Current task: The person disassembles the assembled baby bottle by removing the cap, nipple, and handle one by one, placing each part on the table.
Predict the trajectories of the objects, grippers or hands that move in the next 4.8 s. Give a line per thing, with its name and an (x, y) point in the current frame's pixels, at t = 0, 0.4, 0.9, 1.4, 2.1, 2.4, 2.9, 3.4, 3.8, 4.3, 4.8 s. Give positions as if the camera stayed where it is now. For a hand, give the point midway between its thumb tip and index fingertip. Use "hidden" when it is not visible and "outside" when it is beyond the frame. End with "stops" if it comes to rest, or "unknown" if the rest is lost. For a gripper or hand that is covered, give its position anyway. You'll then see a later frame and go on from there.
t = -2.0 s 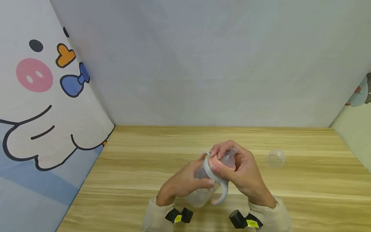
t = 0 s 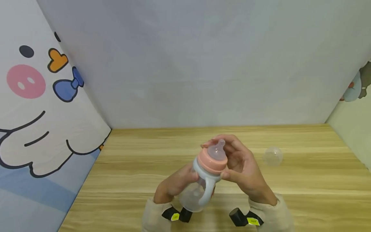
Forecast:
clear baby bottle body: (199, 189) (202, 186) (203, 185) (204, 183) (204, 183) (204, 182) (205, 180) (206, 178) (206, 178) (206, 181) (208, 179)
pink collar with nipple and straw: (214, 157) (219, 156) (224, 153) (233, 152) (244, 150) (248, 149) (254, 146) (263, 144) (267, 146) (269, 152) (276, 149)
gray handle ring with pink tips: (207, 175) (211, 174) (212, 172) (212, 172) (213, 171) (213, 170) (214, 169) stops
left hand: (204, 171) (208, 170) (208, 169) (208, 169) (209, 169) (209, 169) (210, 169) (212, 166) (212, 165) (211, 169) (212, 166)
right hand: (212, 152) (204, 153) (209, 151) (218, 150) (228, 147) (233, 146) (238, 143) (247, 141) (249, 143) (251, 148) (257, 146)

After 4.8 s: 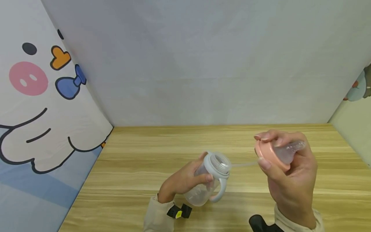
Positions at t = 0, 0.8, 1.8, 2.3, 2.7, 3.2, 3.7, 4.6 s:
pink collar with nipple and straw: (278, 154) (289, 156) (291, 157) (294, 154) (277, 150) (260, 143) (256, 142) (248, 143)
right hand: (258, 150) (269, 151) (272, 153) (275, 148) (262, 146) (245, 139) (241, 138) (231, 140)

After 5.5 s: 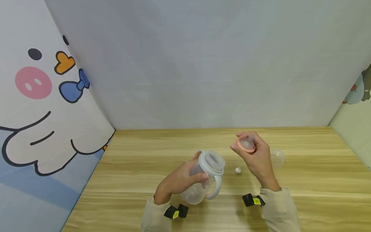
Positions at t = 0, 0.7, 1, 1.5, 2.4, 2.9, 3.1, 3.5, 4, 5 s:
pink collar with nipple and straw: (246, 144) (243, 148) (248, 148) (257, 148) (246, 154) (247, 159) (248, 161) (250, 159) (250, 164) (250, 164)
right hand: (230, 141) (230, 143) (234, 142) (241, 142) (233, 150) (236, 155) (237, 157) (237, 156) (238, 147) (233, 139)

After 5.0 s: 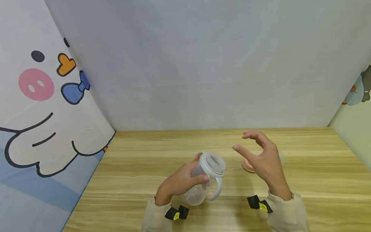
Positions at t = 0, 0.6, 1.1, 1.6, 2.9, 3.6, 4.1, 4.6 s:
gray handle ring with pink tips: (212, 169) (212, 170) (210, 172) (211, 172) (218, 164) (225, 158) (230, 154) (229, 154)
right hand: (233, 141) (215, 152) (200, 162) (198, 160) (205, 153) (213, 146) (219, 142) (219, 142)

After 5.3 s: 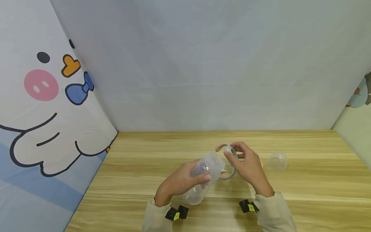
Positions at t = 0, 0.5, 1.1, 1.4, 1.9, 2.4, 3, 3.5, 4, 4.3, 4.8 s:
gray handle ring with pink tips: (232, 158) (232, 159) (231, 160) (231, 160) (231, 162) stops
left hand: (208, 170) (208, 170) (208, 170) (208, 169) (208, 168) (208, 168) (207, 168) (207, 168) (207, 169) (209, 166) (209, 161)
right hand: (222, 147) (223, 148) (223, 149) (223, 149) (223, 151) stops

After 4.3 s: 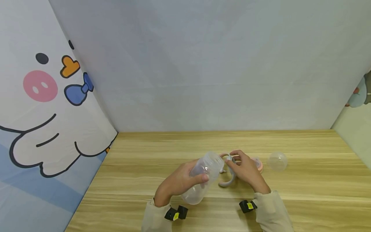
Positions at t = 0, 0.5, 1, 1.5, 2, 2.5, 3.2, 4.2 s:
clear baby bottle body: (202, 178) (203, 176) (202, 169) (203, 161) (202, 158) (201, 156) (202, 157) (207, 159)
left hand: (207, 168) (207, 164) (206, 157) (206, 157) (204, 154) (203, 152) (200, 151) (204, 153)

